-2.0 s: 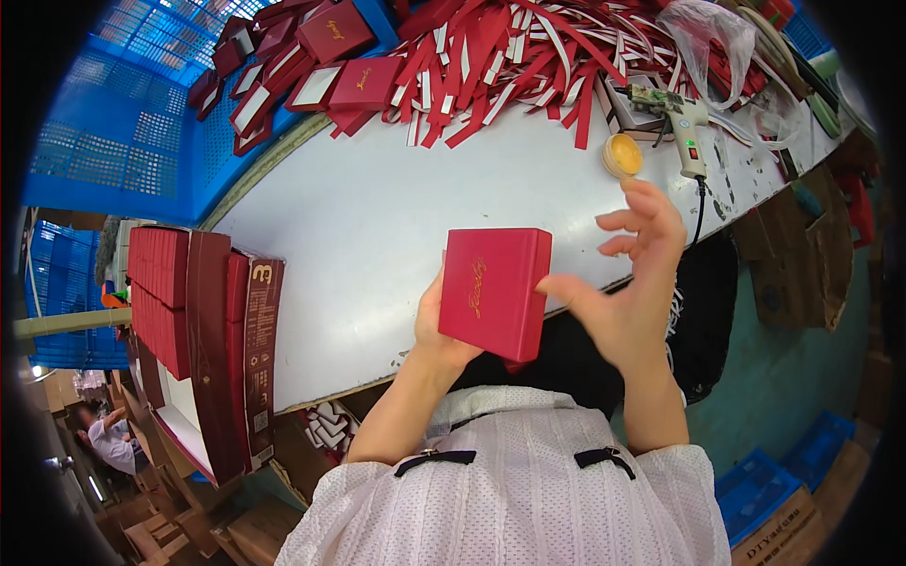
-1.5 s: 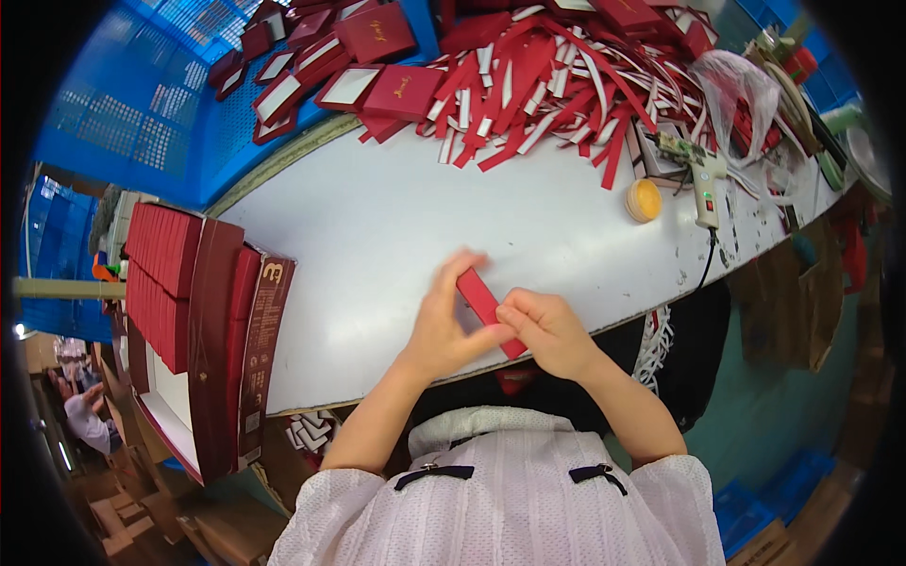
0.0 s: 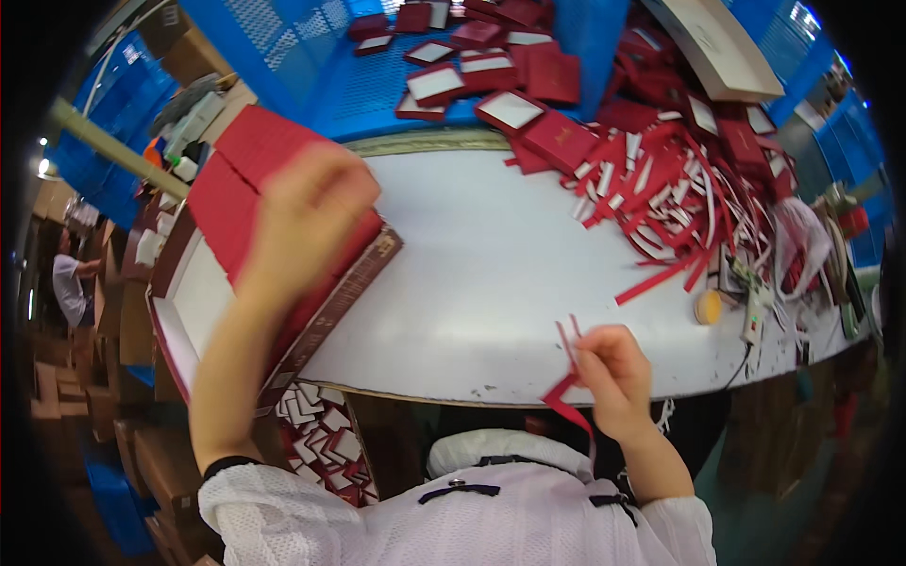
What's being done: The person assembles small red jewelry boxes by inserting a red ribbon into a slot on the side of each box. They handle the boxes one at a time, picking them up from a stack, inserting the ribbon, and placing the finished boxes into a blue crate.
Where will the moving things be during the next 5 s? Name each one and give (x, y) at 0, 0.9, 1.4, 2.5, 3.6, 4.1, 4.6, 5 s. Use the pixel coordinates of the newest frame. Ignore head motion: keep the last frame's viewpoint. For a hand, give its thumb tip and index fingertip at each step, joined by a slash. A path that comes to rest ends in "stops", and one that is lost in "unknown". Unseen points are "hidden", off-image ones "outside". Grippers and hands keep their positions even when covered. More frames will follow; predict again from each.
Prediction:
red jewelry box with gold lettering: (510, 110) (510, 110) (510, 110) (510, 110) (510, 110) (491, 165) (629, 348) (661, 320)
red jewelry box with gold lettering: (559, 140) (559, 140) (559, 140) (559, 140) (567, 143) (576, 201) stops
red ribbon strip: (561, 398) (639, 400) (634, 395) (636, 401) (710, 490) (714, 436) (671, 372) (660, 377)
left hand: (367, 191)/(368, 182) (621, 393)/(620, 397) (621, 400)/(623, 401) (580, 393)/(585, 390) (564, 184)/(561, 128) (494, 204)/(497, 172) (540, 334)/(571, 329) (640, 381)/(643, 337)
right hand: (582, 354)/(582, 346) (676, 393)/(673, 395) (639, 410)/(644, 401) (692, 410)/(693, 405) (766, 501)/(741, 504) (710, 445)/(688, 453) (653, 371)/(658, 369) (671, 329)/(675, 329)

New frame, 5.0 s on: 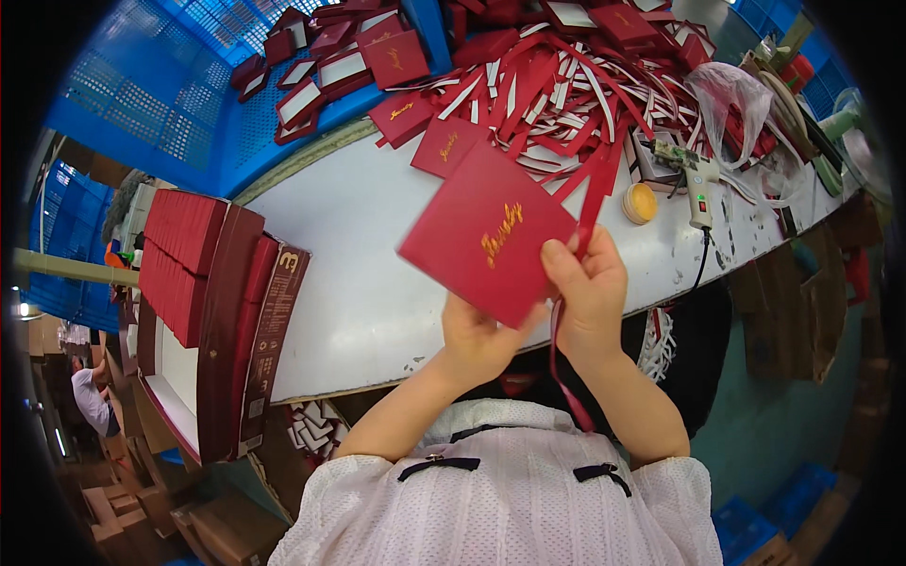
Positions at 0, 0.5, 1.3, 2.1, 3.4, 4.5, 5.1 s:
red jewelry box with gold lettering: (490, 235) (496, 265) (490, 253) (482, 260) (508, 257) (515, 303) (486, 296)
red ribbon strip: (562, 300) (551, 312) (541, 306) (520, 298) (514, 285) (547, 312) (483, 298)
left hand: (535, 311)/(512, 260) (450, 268)/(483, 251) (491, 266)/(481, 236) (444, 278)/(460, 246) (431, 244)/(464, 238) (478, 268)/(524, 260) (497, 317)/(479, 264)
right hand: (554, 241)/(565, 240) (549, 318)/(571, 336) (552, 307)/(562, 317) (551, 312)/(543, 285) (581, 276)/(588, 262) (563, 308)/(615, 245) (506, 298)/(502, 305)

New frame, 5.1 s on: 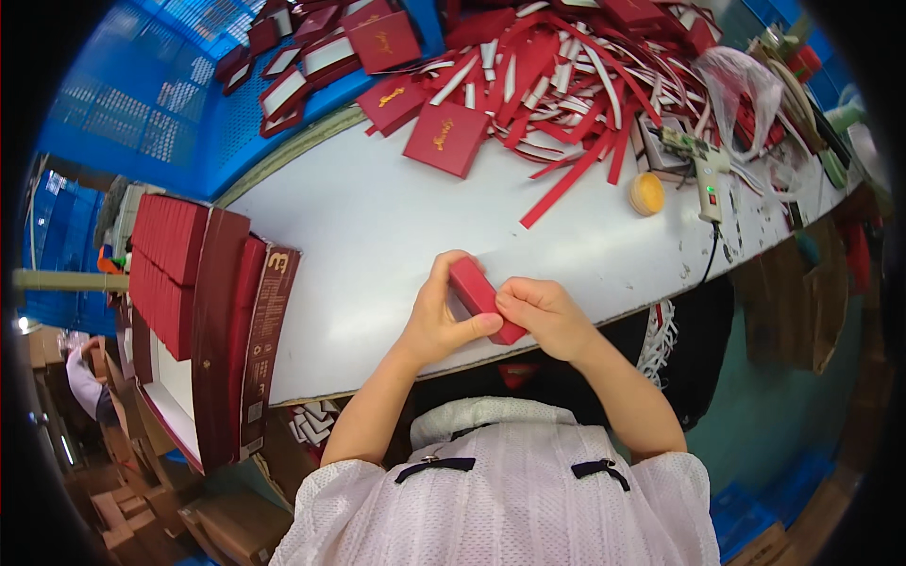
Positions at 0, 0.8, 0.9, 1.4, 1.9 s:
red jewelry box with gold lettering: (486, 299) (174, 369) (176, 350) (185, 320) hidden
red ribbon strip: (566, 181) (542, 181) (525, 185) (458, 315) (395, 457)
left hand: (498, 319)/(478, 261) (140, 400)/(153, 392) (142, 374)/(154, 373) (174, 331)/(169, 331) (413, 356)/(406, 342)
right hand: (506, 299)/(503, 305) (541, 208)/(542, 201) (527, 210)/(525, 200) (524, 306)/(520, 303) (475, 355)/(477, 365)

